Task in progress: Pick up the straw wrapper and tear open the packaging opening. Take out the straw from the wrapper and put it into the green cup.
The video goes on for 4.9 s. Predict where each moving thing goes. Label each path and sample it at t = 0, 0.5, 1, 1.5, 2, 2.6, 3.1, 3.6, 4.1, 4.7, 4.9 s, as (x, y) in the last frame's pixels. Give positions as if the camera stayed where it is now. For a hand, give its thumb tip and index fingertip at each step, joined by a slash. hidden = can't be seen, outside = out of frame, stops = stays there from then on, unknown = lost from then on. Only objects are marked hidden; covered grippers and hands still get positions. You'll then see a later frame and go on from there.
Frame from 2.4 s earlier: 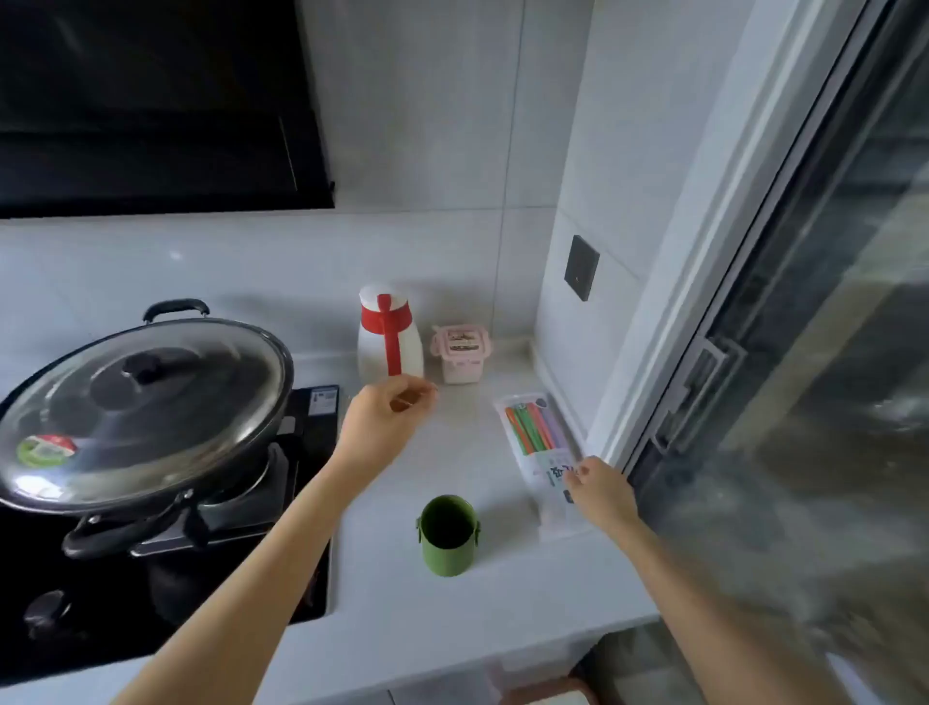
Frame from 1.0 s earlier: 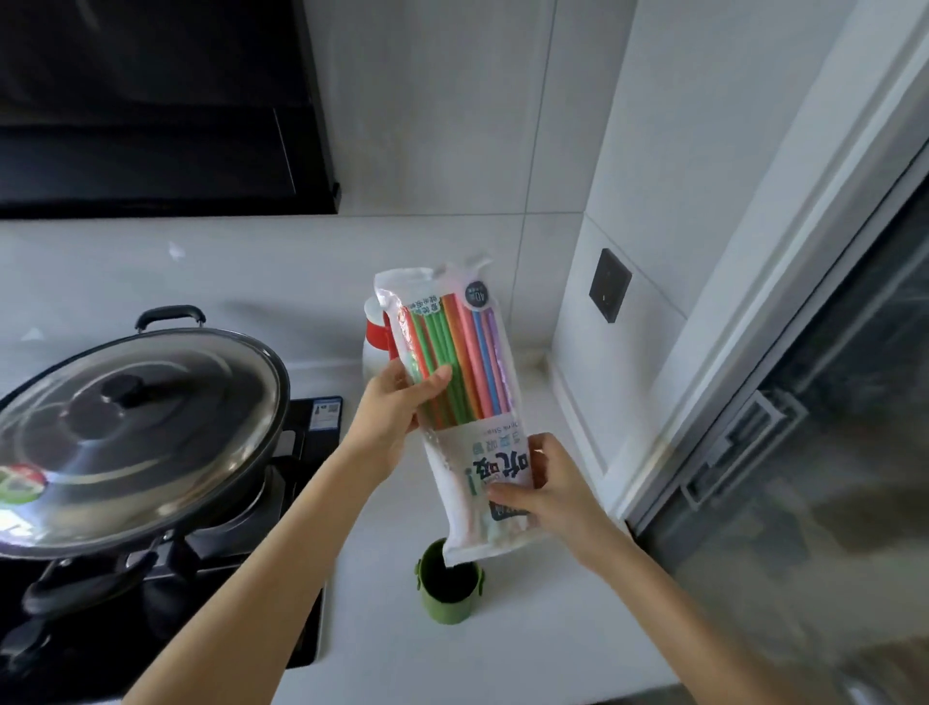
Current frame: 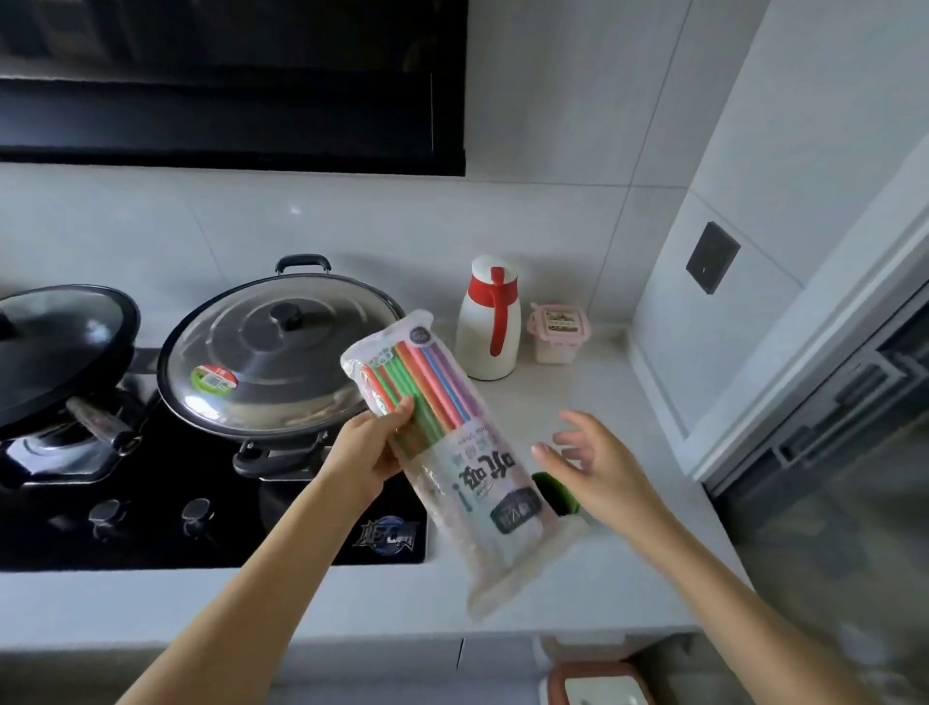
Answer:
plastic straw bag: (457, 458) (549, 446) (512, 498) (512, 497) (511, 502) (516, 513) (509, 516) (523, 506) (543, 545) (534, 489) (505, 425)
left hand: (418, 406)/(419, 410) (490, 445)/(510, 469) (512, 456)/(502, 466) (527, 453)/(513, 462) (519, 459)/(511, 468) (505, 475)/(508, 487) (466, 471)/(446, 486) (564, 531)/(525, 413) (583, 522)/(560, 449) (590, 519)/(588, 413) (575, 453)/(640, 367)
right hand: (529, 450)/(552, 415) (649, 423)/(643, 444) (521, 447)/(538, 459) (510, 446)/(508, 451) (507, 451)/(502, 458) (523, 458)/(526, 480) (544, 450)/(565, 458) (531, 451)/(534, 456) (588, 454)/(569, 455) (636, 419)/(610, 431) (674, 383)/(636, 402)

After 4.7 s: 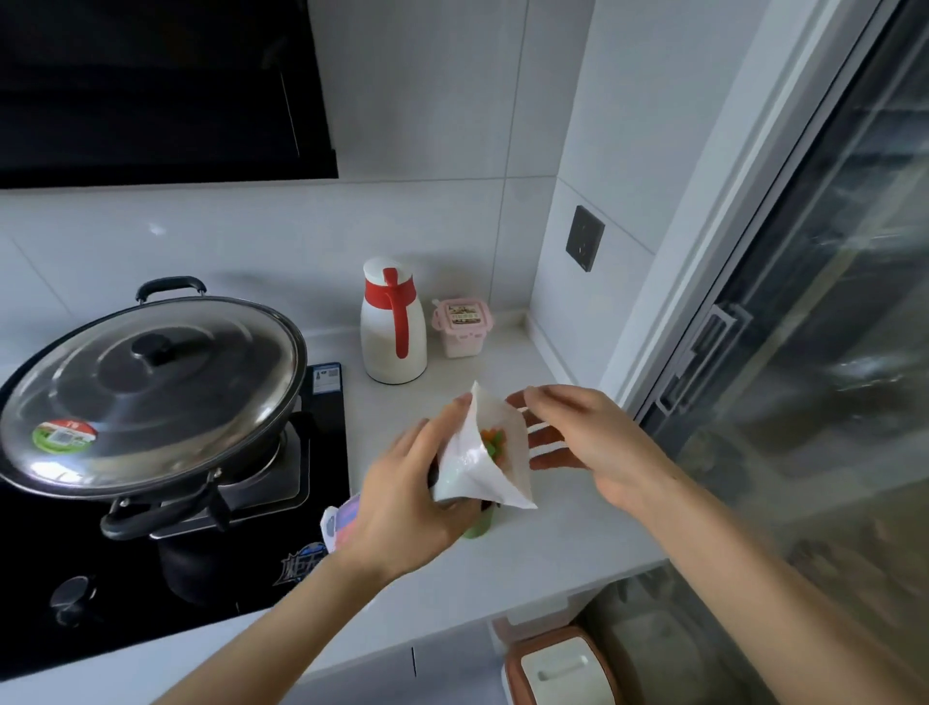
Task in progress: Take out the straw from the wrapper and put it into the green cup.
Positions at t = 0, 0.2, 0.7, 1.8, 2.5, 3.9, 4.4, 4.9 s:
plastic straw bag: (436, 480) (398, 422) (359, 291) (301, 429) (262, 493) (307, 422) (326, 418) (326, 430)
small bunch of blue, yellow and pink straws: hidden hidden hidden (466, 339) (550, 335) (483, 392) stops
bunch of mostly pink, yellow and orange straws: hidden hidden hidden hidden hidden (471, 336) (482, 318) (495, 316)
left hand: (493, 497)/(475, 396) (473, 436)/(517, 344) (444, 373)/(516, 343) (388, 403)/(411, 339) (358, 446)/(380, 385) (386, 410)/(419, 337) (406, 399)/(427, 329) (407, 409)/(420, 334)
right hand: (524, 394)/(503, 408) (553, 354)/(522, 377) (481, 359)/(458, 356) (496, 323)/(488, 337) (591, 276)/(595, 312) (471, 335)/(470, 352) (483, 305)/(457, 317) (548, 267)/(539, 293)

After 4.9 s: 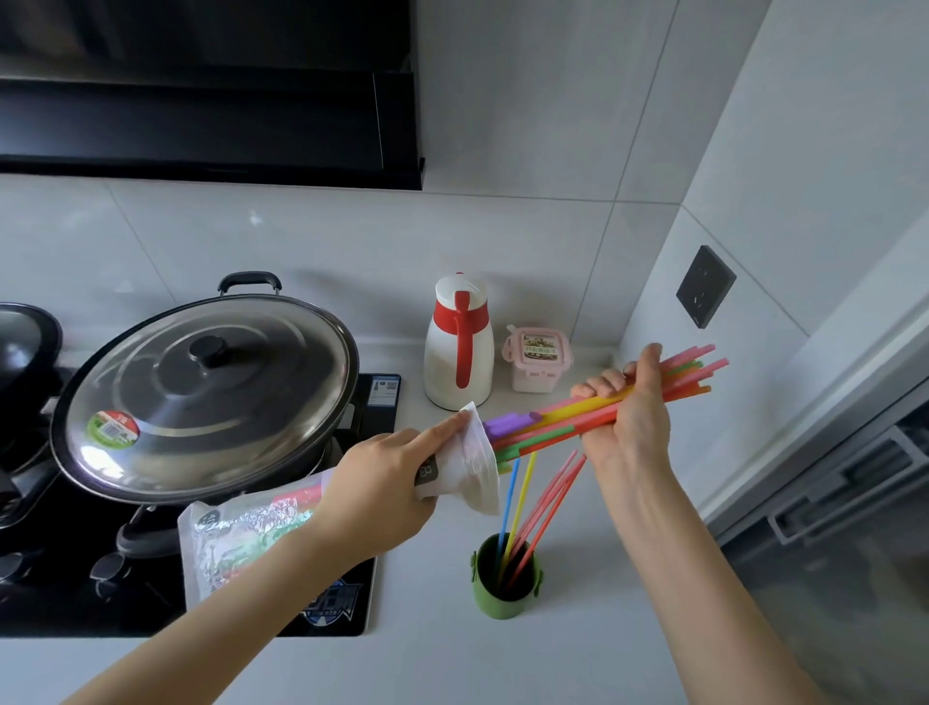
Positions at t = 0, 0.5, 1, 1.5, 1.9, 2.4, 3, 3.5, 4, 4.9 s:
plastic straw bag: (337, 501) (382, 461) (348, 493) (320, 527) (323, 532) (375, 500) (341, 300) (299, 348) (322, 427) (316, 594)
bunch of mostly pink, yellow and orange straws: (559, 419) (599, 293) (734, 239) (556, 493) (523, 518) (538, 527) stops
bunch of purple, blue and pink straws: hidden hidden hidden hidden hidden hidden hidden (520, 406) (523, 360) (653, 402)
left hand: (437, 485)/(466, 402) (468, 452)/(450, 346) (424, 426)/(408, 341) (410, 462)/(403, 373) (414, 475)/(411, 385) (464, 458)/(468, 359) (468, 375)/(561, 351) (429, 376)/(504, 360) (447, 400)/(482, 326) (428, 530)/(428, 441)
right hand: (648, 340)/(628, 375) (654, 167)/(652, 235) (834, 100)/(813, 183) (547, 408)/(570, 459) (499, 466)/(506, 463) (585, 373)/(572, 375) (514, 378)/(485, 363) (503, 383)/(481, 382) (541, 334)/(519, 337) (786, 283)/(757, 342)

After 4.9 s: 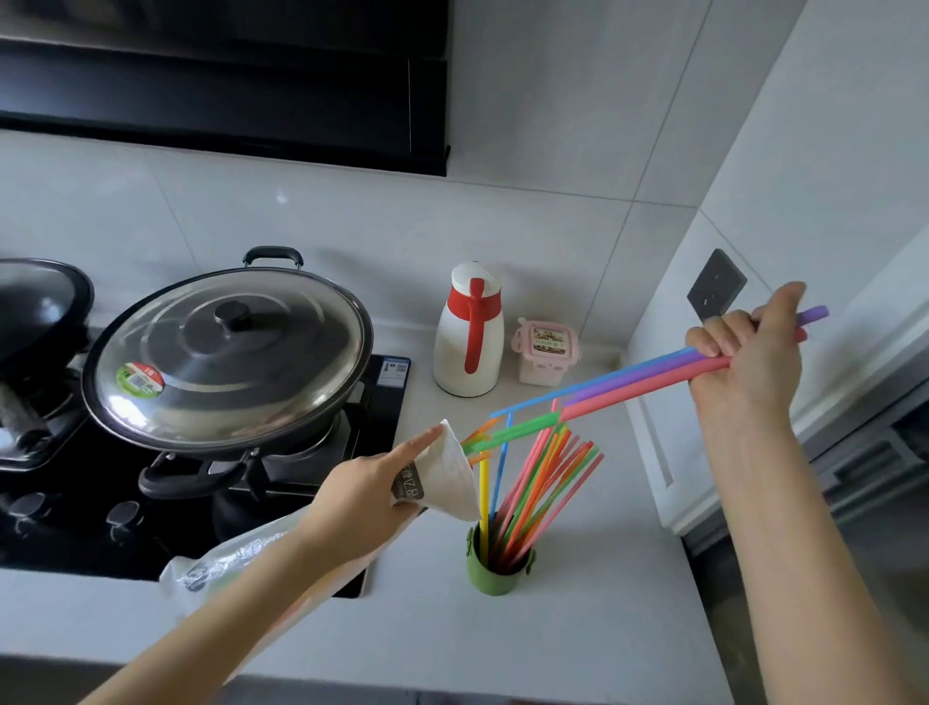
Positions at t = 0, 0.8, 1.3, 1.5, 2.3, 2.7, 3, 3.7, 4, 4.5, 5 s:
plastic straw bag: (322, 541) (285, 543) (310, 506) (318, 491) (299, 310) (288, 310) (293, 380) (341, 464) (304, 483) (258, 503) (232, 528)
bunch of purple, blue and pink straws: (653, 374) (532, 499) (545, 504) (545, 504) (545, 504) (545, 504) (545, 504) (545, 504) (545, 504) hidden hidden
bunch of orange and green straws: hidden hidden hidden hidden (524, 369) (513, 370) (515, 359) (603, 393) (705, 365) (664, 410) (543, 485)
left hand: (431, 494)/(437, 410) (393, 489)/(412, 408) (419, 466)/(439, 382) (426, 455)/(449, 373) (446, 334)/(541, 322) (439, 339)/(529, 322) (396, 385)/(469, 327) (468, 426)/(504, 353) (433, 433)/(463, 363) (391, 438)/(431, 363) (375, 460)/(415, 379)
right hand: (791, 278)/(759, 333) (513, 447)/(529, 474) (502, 442)/(511, 464) (525, 420)/(516, 445) (530, 338)/(488, 334) (514, 345)/(492, 340) (594, 324)/(555, 315) (718, 325)/(694, 360) (833, 284)/(797, 334) (676, 311)/(683, 390) (522, 426)/(529, 476)

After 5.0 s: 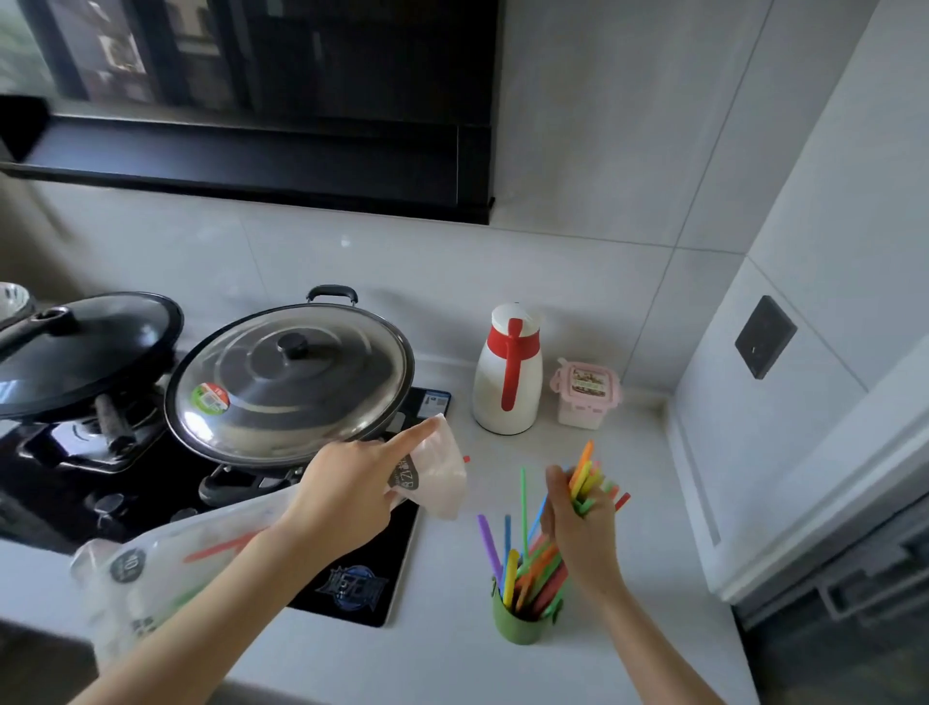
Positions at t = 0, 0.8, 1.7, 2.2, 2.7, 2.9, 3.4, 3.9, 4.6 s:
plastic straw bag: (269, 535) (317, 481) (382, 315) (381, 360) (370, 401) (380, 412) (396, 426) (321, 434) (310, 439)
small bunch of pink, green and red straws: hidden hidden (538, 442) (556, 421) (563, 419) (574, 413) (588, 408) (672, 425) (616, 484)
left hand: (401, 485)/(442, 411) (443, 463)/(489, 390) (487, 372)/(574, 372) (451, 374)/(552, 356) (443, 411)/(525, 362) (459, 418)/(532, 359) (480, 413)/(547, 363) (413, 445)/(470, 381) (402, 440)/(452, 379)
right hand: (546, 464)/(551, 516) (582, 443)/(555, 445) (568, 416)/(531, 406) (540, 380)/(519, 362) (680, 377)/(649, 393) (662, 368)/(634, 391) (636, 357)/(602, 379) (784, 368)/(753, 420) (623, 395)/(624, 470)

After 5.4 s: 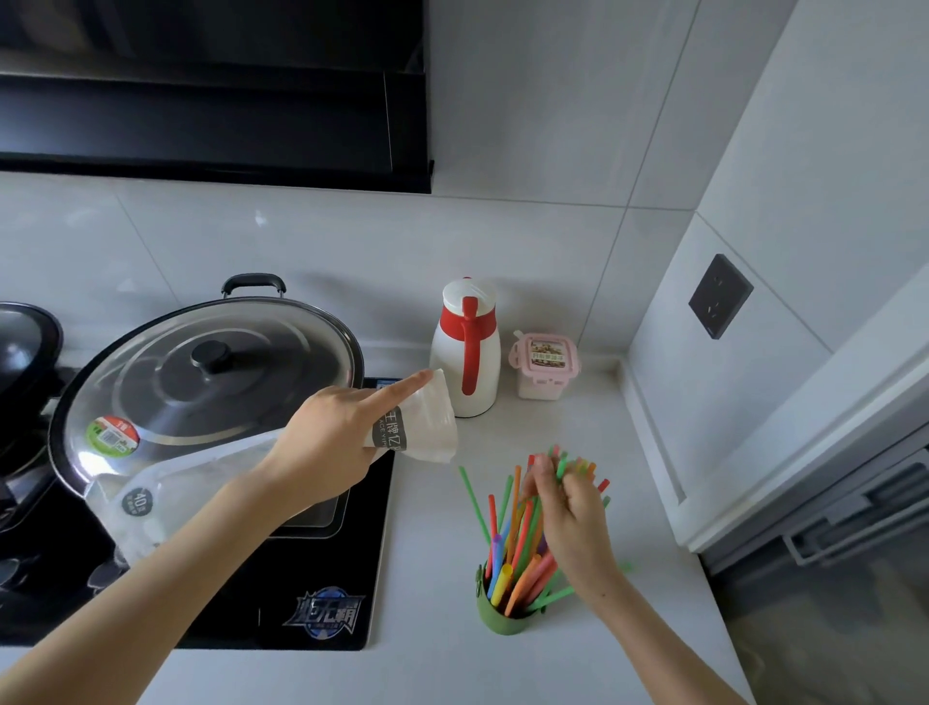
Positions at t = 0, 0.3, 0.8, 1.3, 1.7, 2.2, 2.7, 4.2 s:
plastic straw bag: (273, 465) (278, 451) (351, 427) (387, 408) (377, 243) (366, 203) (337, 316) (263, 395)
small bunch of pink, green and red straws: (544, 541) (550, 567) stops
small bunch of green, yellow and orange straws: hidden hidden (327, 487) (329, 354) (330, 252) (539, 384) (534, 423) (586, 549)
left hand: (379, 445)/(425, 372) (391, 438)/(434, 363) (422, 389)/(449, 258) (435, 420)/(465, 293) (454, 316)/(574, 308) (442, 302)/(552, 288) (374, 353)/(470, 307) (311, 413)/(386, 354)
right hand: (537, 460)/(519, 496) (543, 444)/(544, 429) (478, 373)/(495, 397) (504, 359)/(505, 385) (543, 337)/(515, 319) (534, 361)/(520, 356) (525, 402)/(510, 404) (635, 481)/(676, 493)

